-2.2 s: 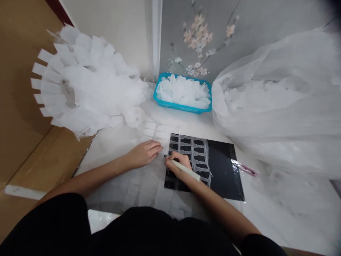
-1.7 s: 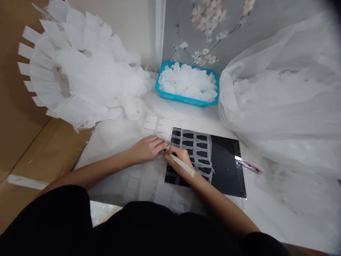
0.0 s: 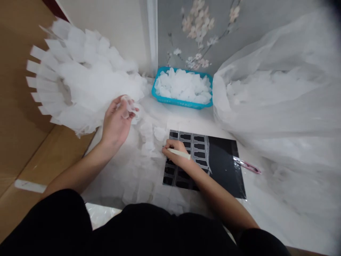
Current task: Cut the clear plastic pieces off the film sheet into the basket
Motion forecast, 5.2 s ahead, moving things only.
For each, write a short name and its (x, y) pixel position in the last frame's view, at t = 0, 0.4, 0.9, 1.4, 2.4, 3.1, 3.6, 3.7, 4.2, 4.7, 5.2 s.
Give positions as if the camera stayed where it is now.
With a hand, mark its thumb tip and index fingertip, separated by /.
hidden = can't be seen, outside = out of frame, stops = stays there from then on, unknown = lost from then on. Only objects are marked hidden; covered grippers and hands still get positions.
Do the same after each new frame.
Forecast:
white craft knife: (177, 153) (228, 174) (254, 179) (238, 174) (276, 174) (181, 147) (179, 143) (180, 144) (186, 152) (180, 149) (175, 147)
clear plastic pieces: (127, 108) (192, 139) (208, 144) (199, 147) hidden hidden hidden hidden hidden hidden hidden
left hand: (128, 103)/(131, 102) (192, 129)/(197, 122) (200, 126)/(210, 122) (197, 125)/(206, 123) unknown
right hand: (164, 148)/(168, 153) (189, 158)/(202, 121) (208, 158)/(222, 130) (200, 159)/(203, 134) (238, 144)/(248, 112) (166, 142)/(171, 144) (166, 137)/(168, 140) (167, 137)/(169, 140) (169, 146)/(172, 148) (166, 143)/(170, 147) (165, 143)/(169, 146)

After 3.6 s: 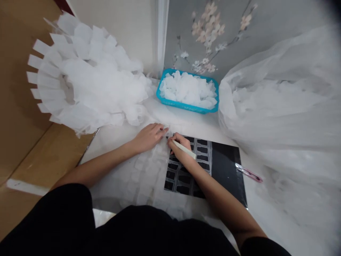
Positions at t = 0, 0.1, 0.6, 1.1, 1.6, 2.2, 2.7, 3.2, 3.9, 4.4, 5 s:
white craft knife: (182, 148) (184, 148) (189, 157) (183, 154) (178, 151) (186, 143) (197, 144) (189, 145) (197, 142) outside hidden
clear plastic pieces: hidden hidden hidden hidden hidden (153, 127) hidden hidden (172, 103) (295, 196) outside
left hand: (161, 135)/(168, 129) (161, 136)/(167, 131) (161, 144)/(163, 141) (162, 142)/(166, 140) (161, 141)/(167, 142) (155, 129)/(158, 127) (167, 132)/(170, 126) (169, 133)/(173, 130) (171, 92)/(173, 91) (293, 167)/(284, 155) (327, 240)/outside
right hand: (169, 141)/(171, 144) (170, 141)/(172, 144) (172, 150)/(175, 152) (169, 147)/(173, 151) (167, 146)/(172, 150) (171, 139)/(175, 141) (181, 135)/(184, 139) (175, 138)/(179, 142) (186, 128)/(183, 129) unknown

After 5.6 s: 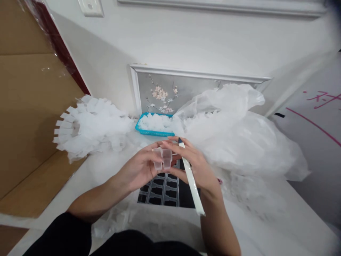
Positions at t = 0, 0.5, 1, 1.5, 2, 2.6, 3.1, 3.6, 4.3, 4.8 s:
white craft knife: (191, 178) (188, 156) (166, 159) (150, 161) (143, 166) (141, 164) (144, 163) (144, 164) (147, 162) (145, 157)
clear plastic pieces: (163, 159) (150, 115) hidden hidden hidden hidden hidden hidden hidden hidden
left hand: (165, 159)/(173, 142) (155, 114)/(153, 111) (141, 138)/(143, 136) (129, 163)/(133, 159) (128, 163)/(133, 159) (108, 140)/(111, 138) (129, 159)/(134, 156) (129, 160)/(134, 159) (116, 137)/(117, 135) (130, 154)/(133, 152)
right hand: (164, 168)/(162, 141) (170, 147)/(172, 129) unknown

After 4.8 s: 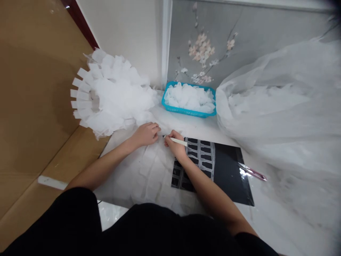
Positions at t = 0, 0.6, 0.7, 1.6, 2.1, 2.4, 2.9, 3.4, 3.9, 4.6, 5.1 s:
white craft knife: (176, 141) (182, 144) (181, 147) (172, 146) (170, 146) (169, 147) (177, 142) (174, 140) (173, 138) (168, 137) (184, 141)
stack of clear plastic pieces: hidden hidden hidden hidden hidden (128, 114) hidden hidden hidden (117, 124) (144, 132)
left hand: (157, 134)/(160, 132) (155, 142)/(155, 138) (155, 142)/(155, 139) (157, 142)/(160, 138) (154, 135)/(156, 133) (126, 109)/(134, 110) (151, 139)/(155, 135) (157, 135)/(156, 130) (158, 135)/(155, 131) (124, 118)/(126, 116) (142, 141)/(141, 135)
right hand: (167, 137)/(169, 139) (170, 141)/(174, 144) (169, 143)/(172, 147) (164, 144)/(166, 148) (163, 144)/(167, 147) (163, 144)/(167, 147) (167, 138)/(170, 141) (165, 136)/(166, 139) (164, 136)/(165, 138) (163, 135)/(165, 138) (178, 135)/(179, 135)

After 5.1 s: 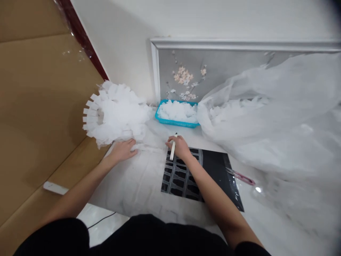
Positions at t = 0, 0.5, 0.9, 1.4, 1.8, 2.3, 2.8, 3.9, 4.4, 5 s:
white craft knife: (173, 148) (189, 152) (269, 182) (284, 185) (281, 179) (268, 182) (244, 172) (245, 168) (242, 163) (235, 164)
stack of clear plastic pieces: (135, 138) (164, 144) (203, 153) (214, 153) (216, 149) (214, 147) (207, 138) (212, 140) (213, 136) (212, 142)
left hand: (137, 150)/(136, 145) (144, 138)/(143, 133) (206, 143)/(209, 146) (215, 141)/(219, 145) (218, 139)/(219, 143) (211, 135)/(214, 136) (210, 132)/(207, 129) (211, 145)/(216, 129) (210, 145)/(217, 129) (212, 149)/(225, 132)
right hand: (168, 142)/(169, 143) (182, 144)/(187, 147) (245, 155)/(245, 160) (254, 158)/(263, 160) (245, 153)/(256, 155) (232, 154)/(246, 155) (217, 149)/(219, 137) (222, 143)/(221, 143) (223, 143)/(226, 140) (220, 147)/(217, 139)

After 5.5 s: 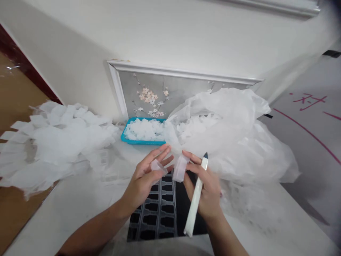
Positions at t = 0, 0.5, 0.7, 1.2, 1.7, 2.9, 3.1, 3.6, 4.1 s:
white craft knife: (197, 195) (191, 188) (193, 190) (188, 191) (193, 185) (191, 189) (189, 194) (153, 181) (149, 201)
stack of clear plastic pieces: (169, 169) (172, 170) (172, 170) (169, 168) (170, 172) (171, 170) (168, 168) (121, 169) (127, 187)
left hand: (165, 170)/(167, 146) (169, 188)/(171, 148) (170, 188)/(172, 151) (173, 184)/(160, 145) (169, 176)/(157, 145) (177, 179)/(172, 151) (175, 171)/(172, 151) (120, 168)/(127, 163) (132, 168)/(137, 179)
right hand: (183, 170)/(181, 169) (183, 166)/(182, 163) (183, 167)/(181, 165) (178, 169)/(177, 166) (183, 164)/(183, 161) (179, 168)/(178, 164) (175, 171)/(174, 165) (150, 175)/(146, 170) (143, 190)/(140, 190)

